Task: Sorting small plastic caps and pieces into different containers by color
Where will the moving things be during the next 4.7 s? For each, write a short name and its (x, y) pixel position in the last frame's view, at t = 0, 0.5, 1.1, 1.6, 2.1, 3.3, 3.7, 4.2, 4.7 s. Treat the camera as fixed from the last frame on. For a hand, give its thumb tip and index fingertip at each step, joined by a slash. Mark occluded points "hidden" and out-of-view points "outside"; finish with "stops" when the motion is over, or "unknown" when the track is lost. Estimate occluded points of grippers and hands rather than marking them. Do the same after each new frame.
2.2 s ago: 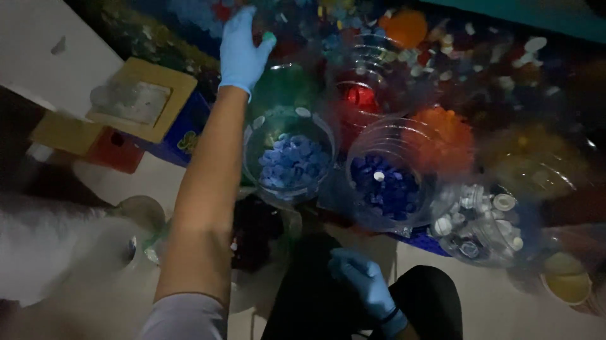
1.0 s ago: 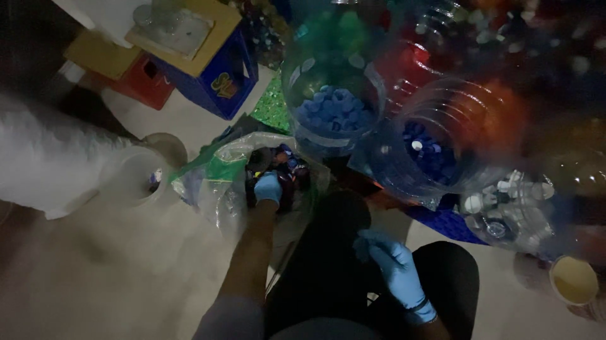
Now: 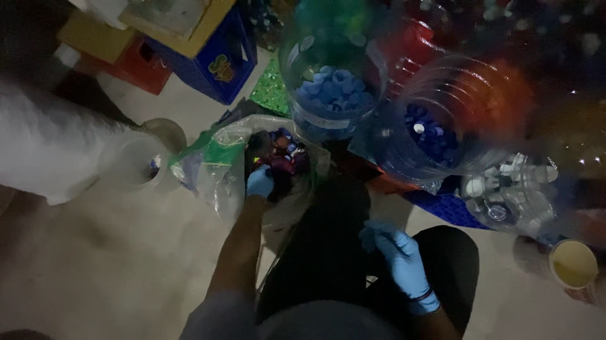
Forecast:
light blue bottle cap: hidden hidden hidden (293, 179) (347, 80) hidden hidden hidden hidden
handful of mostly dark blue caps: hidden hidden hidden hidden hidden hidden hidden (254, 157) (253, 175)
left hand: (271, 170)/(269, 171) (267, 177)/(263, 175) (263, 171)/(262, 172) (290, 177)/(292, 175) (338, 85)/(332, 75) (235, 174)/(227, 163) (251, 180)/(238, 152) (258, 177)/(261, 162) (255, 156)/(253, 157)
right hand: (379, 240)/(368, 223) (360, 230)/(349, 214) (367, 231)/(357, 215) (315, 211)/(318, 192) (331, 148)/(342, 124) (318, 180)/(322, 156) (318, 189)/(325, 166) (322, 193)/(326, 170) (307, 189)/(312, 170)

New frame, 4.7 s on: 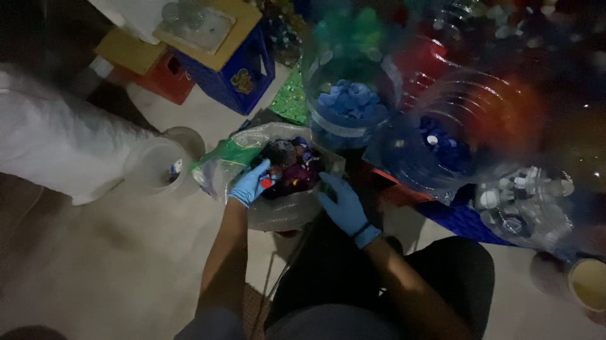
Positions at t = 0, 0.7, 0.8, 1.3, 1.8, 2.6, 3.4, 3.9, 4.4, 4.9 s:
handful of mostly dark blue caps: (266, 179) (274, 176) (277, 176) (280, 176) (285, 175) (284, 173) (300, 176) (298, 179) (295, 182) (323, 199)
left hand: (269, 162)/(267, 163) (261, 154)/(278, 158) (263, 155)/(280, 159) (268, 160)/(283, 164) (273, 154)/(286, 157) (275, 162)/(274, 161) (300, 175)/(299, 167) (283, 166)/(284, 167) (291, 174)/(296, 162) (320, 188)/(323, 170)
right hand: (319, 193)/(324, 174) (282, 171)/(280, 161) (284, 173)/(283, 164) (294, 164)/(294, 160) (280, 182)/(286, 168) (293, 163)/(293, 162) (306, 158)/(307, 160) (282, 181)/(285, 177) (461, 143)/(481, 125) (330, 206)/(327, 185)

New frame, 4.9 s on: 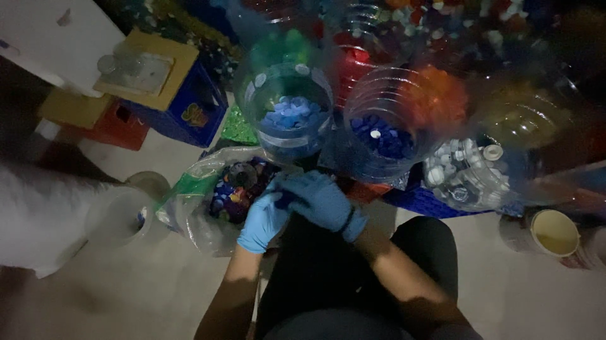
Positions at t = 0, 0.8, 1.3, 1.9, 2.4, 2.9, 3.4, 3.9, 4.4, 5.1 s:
handful of purple and brown caps: hidden hidden hidden hidden hidden hidden hidden hidden (252, 193) (238, 195)
left hand: (280, 191)/(281, 174) (262, 177)/(293, 174) (265, 172)/(294, 167) (261, 221)/(259, 219) (268, 218)/(267, 224) (242, 200)/(240, 184) (263, 211)/(261, 211) (266, 187)/(255, 198) (241, 183)/(248, 179) (228, 190)/(229, 181)
right hand: (290, 204)/(283, 185) (378, 140)/(388, 120) (293, 208)/(287, 189) (395, 134)/(405, 109) (372, 160)/(369, 152) (366, 175)/(360, 170) (356, 179)/(351, 172) (363, 183)/(359, 175) (366, 182)/(361, 173) (325, 184)/(322, 172)

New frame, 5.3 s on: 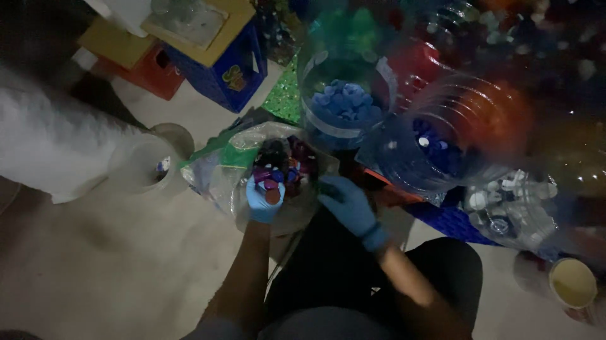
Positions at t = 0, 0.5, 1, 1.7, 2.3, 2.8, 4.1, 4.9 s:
dark blue bottle cap: (277, 176) (290, 172) (364, 171) hidden hidden hidden hidden hidden
left hand: (256, 173)/(263, 169) (261, 168)/(271, 165) (260, 166)/(266, 168) (256, 179)/(256, 173) (292, 188)/(298, 175) (289, 188)/(301, 175) (300, 188)/(301, 173) (299, 177)/(292, 170)
right hand: (320, 192)/(321, 179) (281, 174)/(283, 165) (356, 175)/(365, 160) (474, 175)/(493, 148) (417, 205)/(417, 192) (417, 204)/(417, 191) (401, 205)/(400, 191) (393, 210)/(389, 192)

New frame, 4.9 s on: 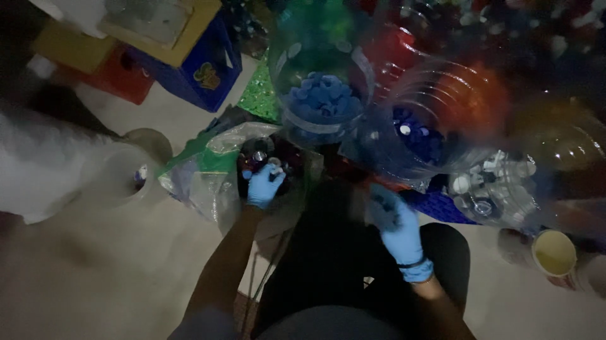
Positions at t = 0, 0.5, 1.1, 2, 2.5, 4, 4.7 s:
white and clear caps: (275, 168) (271, 171) (287, 182) hidden hidden hidden hidden
left hand: (285, 174)/(278, 168) (264, 174)/(264, 171) (295, 187)/(291, 163) (262, 195)/(257, 188) (252, 207)/(251, 187) (255, 179)/(251, 174) (275, 186)/(266, 180)
right hand: (379, 204)/(374, 186) (288, 160)/(281, 154) (295, 151)/(287, 163) outside/(601, 179) outside (289, 182)/(285, 178) (283, 178)/(278, 174)

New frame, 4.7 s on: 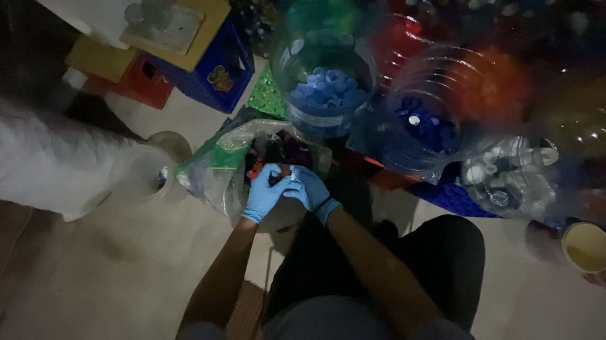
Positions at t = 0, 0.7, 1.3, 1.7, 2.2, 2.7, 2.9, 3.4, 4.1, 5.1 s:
brown bottle cap: (284, 171) (292, 185) hidden hidden hidden hidden hidden hidden hidden hidden
light blue bottle cap: (294, 175) (286, 177) (273, 146) (306, 64) hidden hidden hidden hidden hidden hidden
left hand: (289, 177)/(279, 171) (284, 177)/(284, 170) (272, 145)/(271, 147) (305, 67)/(301, 57) (286, 104)/(293, 100) (273, 195)/(268, 206) (280, 203)/(277, 205) (281, 190)/(273, 173) (297, 172)/(292, 166) (273, 157)/(275, 157)
right hand: (297, 170)/(293, 167) (295, 188)/(287, 164) (293, 183)/(295, 164) (290, 179)/(289, 167) (303, 164)/(298, 161) (303, 159)/(297, 157) (302, 159)/(297, 157) (300, 160)/(296, 159) (299, 157)/(296, 156) (278, 167)/(286, 157)

